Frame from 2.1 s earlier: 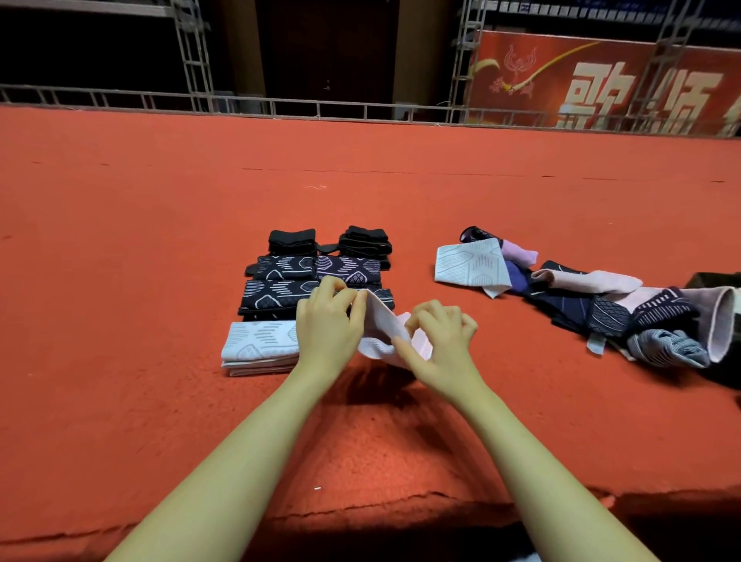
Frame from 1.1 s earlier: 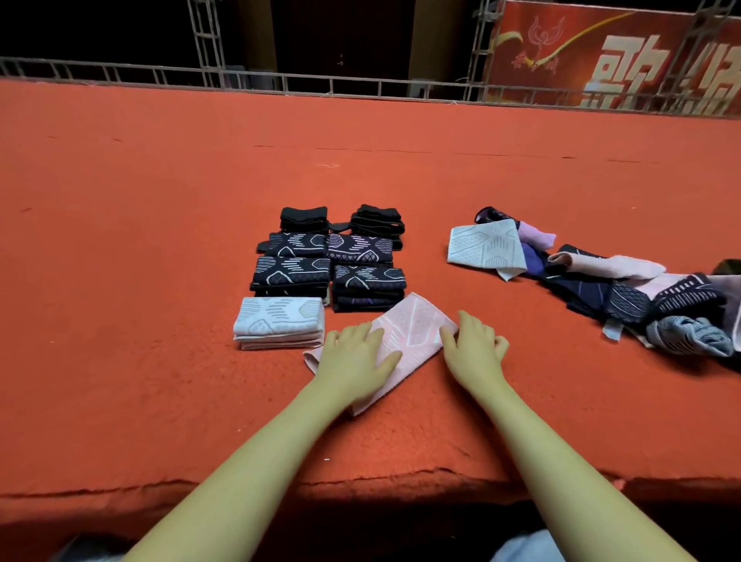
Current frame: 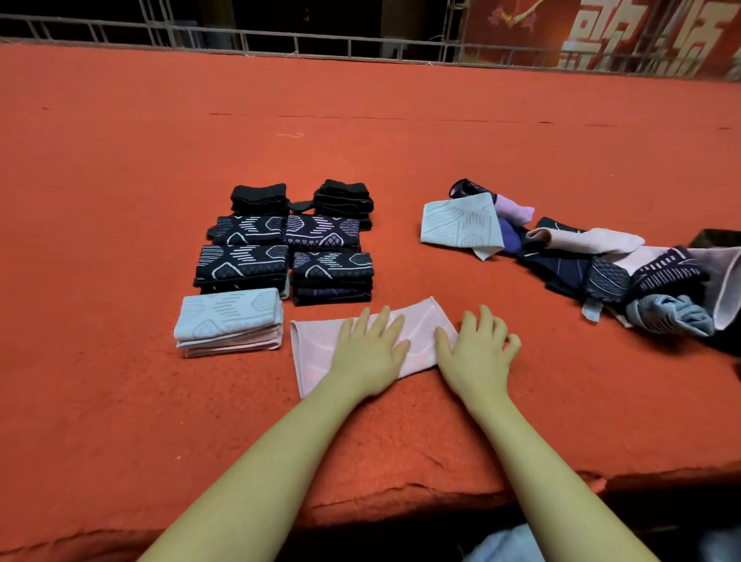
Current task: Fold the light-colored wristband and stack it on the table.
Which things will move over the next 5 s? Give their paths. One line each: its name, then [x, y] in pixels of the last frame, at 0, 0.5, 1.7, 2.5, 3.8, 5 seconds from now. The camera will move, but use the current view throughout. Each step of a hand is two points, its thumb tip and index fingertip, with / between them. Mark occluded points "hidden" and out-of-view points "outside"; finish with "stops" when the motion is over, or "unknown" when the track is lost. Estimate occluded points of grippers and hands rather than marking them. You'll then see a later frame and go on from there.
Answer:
pink patterned wristband: [373, 345] [371, 344] [337, 353] [386, 336] [363, 323] [235, 301]
left hand: [405, 337]/[398, 308] [411, 350]/[414, 320] [308, 394]/[282, 389] [389, 314]/[379, 289] [350, 313]/[349, 306] [200, 308]/[207, 303]
right hand: [438, 333]/[462, 332] [439, 336]/[456, 327] [357, 356]/[353, 324] [427, 334]/[406, 325] [374, 320]/[376, 313] [236, 304]/[231, 299]

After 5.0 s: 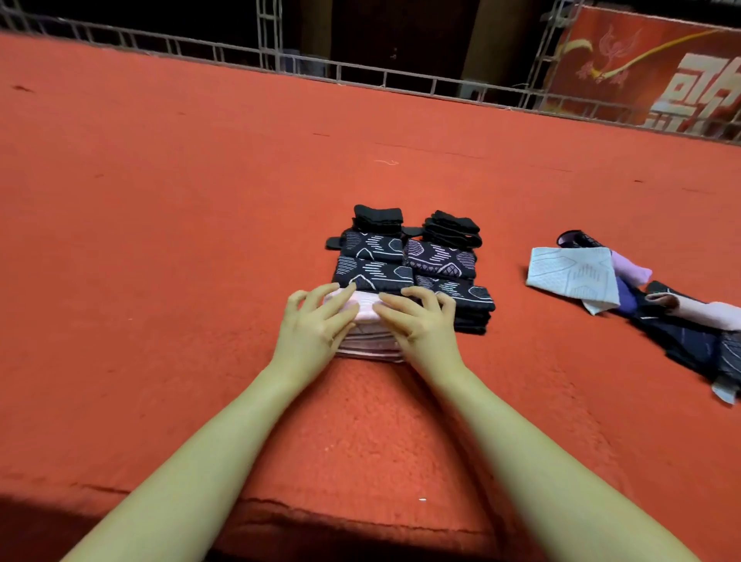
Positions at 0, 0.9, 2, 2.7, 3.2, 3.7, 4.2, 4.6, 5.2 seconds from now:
light blue patterned wristband: [573, 275] [573, 275] [568, 270] [580, 328] [557, 373] [539, 374] [547, 377] [545, 376] [536, 376]
left hand: [351, 313]/[352, 308] [455, 319]/[447, 305] [539, 282]/[536, 280] [546, 343]/[541, 345] [504, 386]/[495, 387] [553, 394]/[538, 357] [555, 397]/[541, 359] [562, 390]/[547, 357] [556, 385]/[559, 358]
right hand: [383, 315]/[375, 309] [488, 320]/[475, 305] [576, 297]/[579, 290] [585, 351]/[575, 356] [562, 391]/[546, 387] [597, 373]/[622, 361] [609, 377]/[610, 375] [611, 389]/[626, 405] [585, 383]/[576, 366]

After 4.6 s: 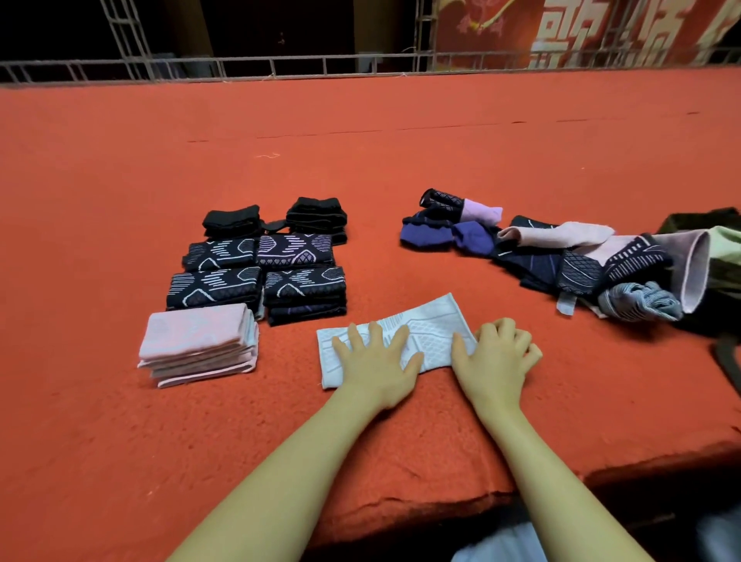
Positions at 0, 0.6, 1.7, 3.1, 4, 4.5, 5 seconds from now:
light blue patterned wristband: [397, 342] [385, 346] [356, 352] [347, 345] [348, 345] [329, 337] [331, 352]
left hand: [416, 351]/[404, 321] [412, 348]/[416, 318] [334, 383]/[309, 371] [343, 345]/[351, 313] [347, 343]/[354, 323] [319, 315]/[322, 288] [316, 340]/[309, 341]
right hand: [462, 336]/[479, 346] [428, 340]/[424, 324] [387, 350]/[379, 329] [375, 326]/[372, 342] [368, 343]/[383, 335] [343, 322]/[341, 315] [335, 343]/[340, 322]

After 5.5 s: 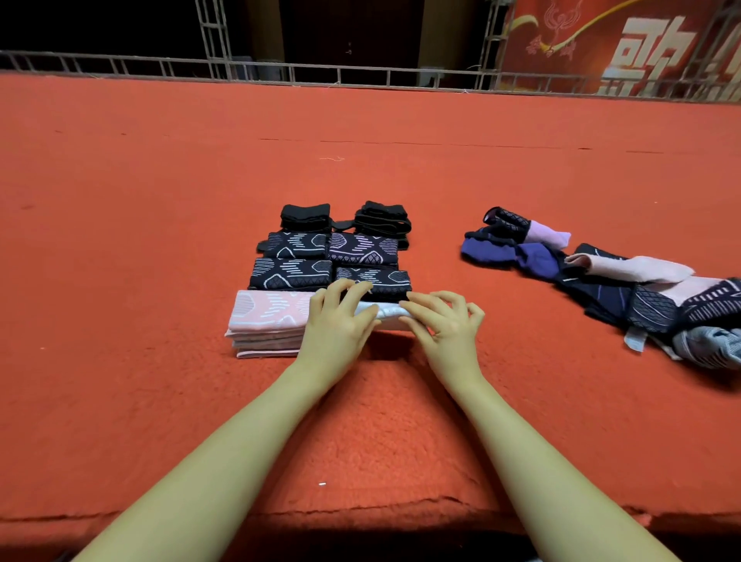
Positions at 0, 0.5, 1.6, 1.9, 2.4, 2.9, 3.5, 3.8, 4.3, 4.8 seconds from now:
light blue patterned wristband: [388, 314] [376, 322] [379, 336] [380, 335] [366, 334] stops
pink patterned wristband: [631, 269] [631, 269] [631, 269] [631, 269] [631, 269] [631, 269] [628, 269] [625, 271] [587, 281] [492, 339]
left hand: [374, 314]/[370, 311] [363, 339]/[350, 339] [377, 339]/[365, 331] [381, 331]/[374, 307] [465, 338]/[457, 325] [562, 289]/[566, 262] [572, 279]/[573, 273] [566, 282]/[567, 279] [534, 285]/[533, 280] [448, 325]/[442, 332]
right hand: [403, 312]/[399, 304] [386, 338]/[385, 336] [397, 325]/[398, 310] [397, 324]/[398, 310] [504, 324]/[504, 307] [590, 284]/[605, 268] [589, 287]/[592, 280] [587, 285]/[588, 287] [562, 293]/[559, 295] [469, 345]/[469, 350]

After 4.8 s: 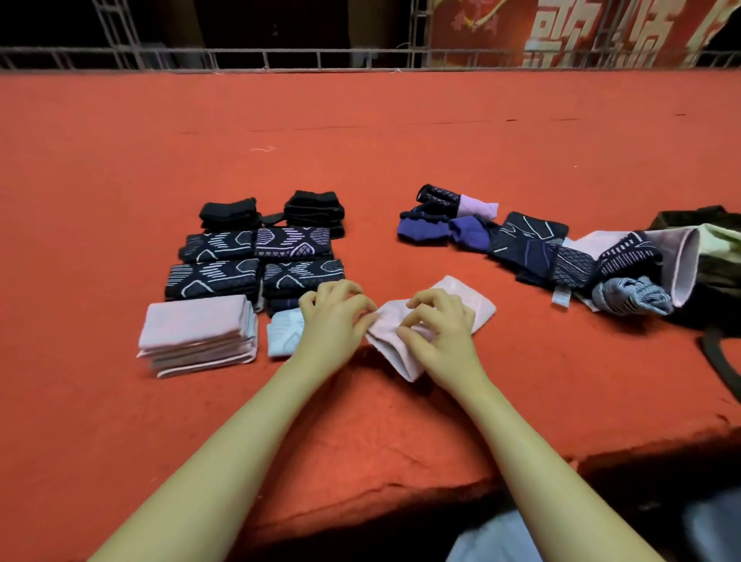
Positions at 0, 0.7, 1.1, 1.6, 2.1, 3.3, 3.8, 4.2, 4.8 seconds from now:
pink patterned wristband: [423, 319] [397, 338] [398, 342] [419, 333] [411, 334] [390, 341] [393, 340] [428, 325] [424, 331]
left hand: [378, 311]/[376, 319] [397, 354]/[385, 342] [417, 348]/[402, 315] [442, 339]/[429, 307] [450, 337]/[454, 308] [375, 325]/[367, 295] [365, 341]/[375, 297] [421, 296]/[415, 276] [413, 334]/[417, 303]
right hand: [400, 328]/[402, 333] [445, 318]/[463, 308] [447, 326]/[469, 317] [482, 324]/[485, 313] [468, 317]/[462, 307] [414, 341]/[403, 309] [413, 343]/[414, 340] [460, 318]/[434, 311] [422, 339]/[433, 338]

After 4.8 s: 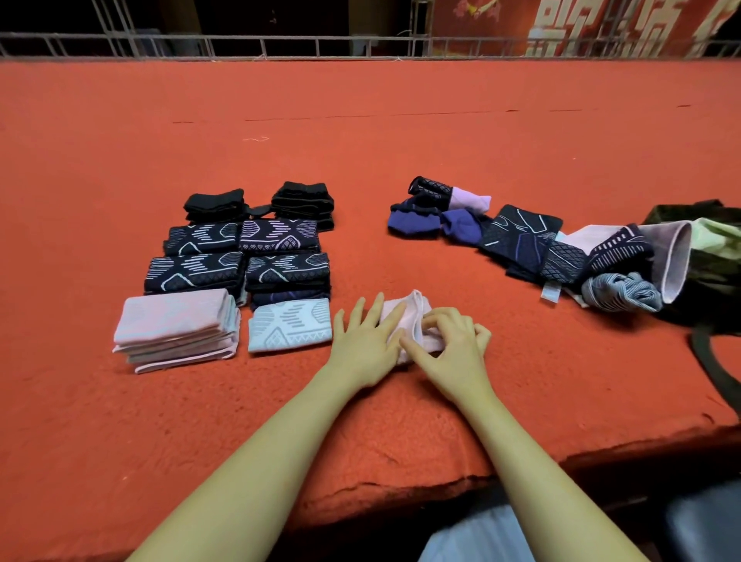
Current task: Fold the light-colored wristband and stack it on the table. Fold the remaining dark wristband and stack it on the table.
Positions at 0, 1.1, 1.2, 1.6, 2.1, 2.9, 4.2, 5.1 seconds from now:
pink patterned wristband: [408, 327] [401, 321] [385, 320] [300, 306] [276, 312] [285, 315] stops
black wristband with white pattern: [588, 258] [588, 258] [588, 258] [588, 258] [588, 258] [588, 258] [583, 252] [459, 311]
left hand: [398, 330]/[402, 299] [393, 303]/[398, 263] [372, 299]/[380, 268] [286, 301]/[283, 294] [251, 342]/[247, 342] [285, 341]/[280, 318] [524, 271]/[529, 251] [398, 297]/[402, 291]
right hand: [404, 336]/[416, 334] [414, 321]/[413, 314] [397, 315]/[395, 305] [316, 298]/[314, 295] [297, 328]/[296, 321] [310, 337]/[301, 302] [545, 268]/[546, 270] [409, 293]/[408, 298]

